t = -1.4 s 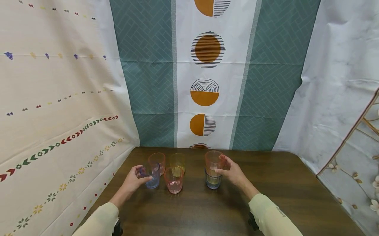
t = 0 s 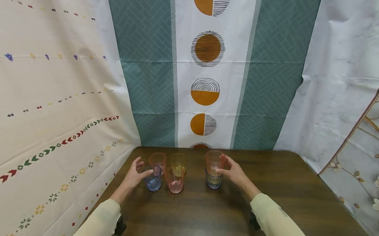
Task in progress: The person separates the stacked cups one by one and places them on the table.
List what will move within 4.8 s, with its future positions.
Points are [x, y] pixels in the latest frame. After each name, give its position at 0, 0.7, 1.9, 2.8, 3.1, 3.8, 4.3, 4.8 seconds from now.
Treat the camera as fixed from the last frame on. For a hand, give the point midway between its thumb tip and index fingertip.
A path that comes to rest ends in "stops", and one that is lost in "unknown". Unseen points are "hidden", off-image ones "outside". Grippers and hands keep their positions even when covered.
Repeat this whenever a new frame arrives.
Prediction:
pink translucent cup: [214, 163] [214, 163] [215, 162] [215, 162] [215, 162] [215, 158] [209, 149] [196, 146]
left hand: [143, 164] [167, 146] [208, 157] [212, 158] [212, 158] [211, 152] [204, 143] [191, 140]

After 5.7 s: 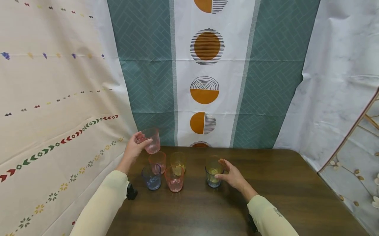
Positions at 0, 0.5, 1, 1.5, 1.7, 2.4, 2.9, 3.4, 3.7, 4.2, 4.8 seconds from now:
pink translucent cup: [151, 140] [137, 145] [135, 152] [136, 158] [137, 159] stops
left hand: [143, 136] [129, 140] [128, 147] [130, 154] [131, 156] [135, 160] [132, 155] [131, 146] [138, 137] [167, 130] [194, 143]

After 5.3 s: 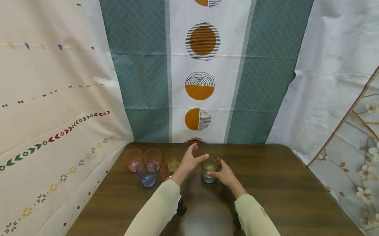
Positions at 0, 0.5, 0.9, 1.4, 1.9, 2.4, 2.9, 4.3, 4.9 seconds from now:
yellow translucent cup: [210, 167] [210, 167] [209, 166] [209, 165] [209, 165] [209, 163] [205, 151] [145, 146] [128, 154]
left hand: [200, 149] [203, 154] [205, 157] [207, 159] [206, 158] [207, 156] [200, 144] [137, 139] [119, 147]

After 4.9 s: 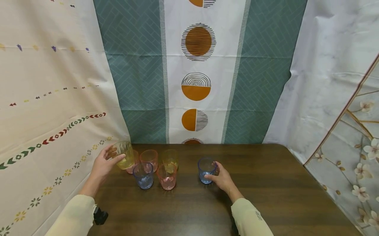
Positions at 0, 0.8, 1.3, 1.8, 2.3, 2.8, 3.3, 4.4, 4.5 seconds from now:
yellow translucent cup: [124, 155] [119, 166] [120, 169] [121, 174] [122, 177] stops
blue translucent cup: [207, 172] [207, 171] [207, 171] [206, 172] [203, 172] [201, 174] [197, 174] [192, 177] [192, 177]
left hand: [115, 149] [111, 161] [113, 164] [114, 170] [115, 173] stops
right hand: [208, 169] [208, 169] [208, 169] [207, 169] [204, 169] [203, 171] [199, 172] [192, 175] [192, 175]

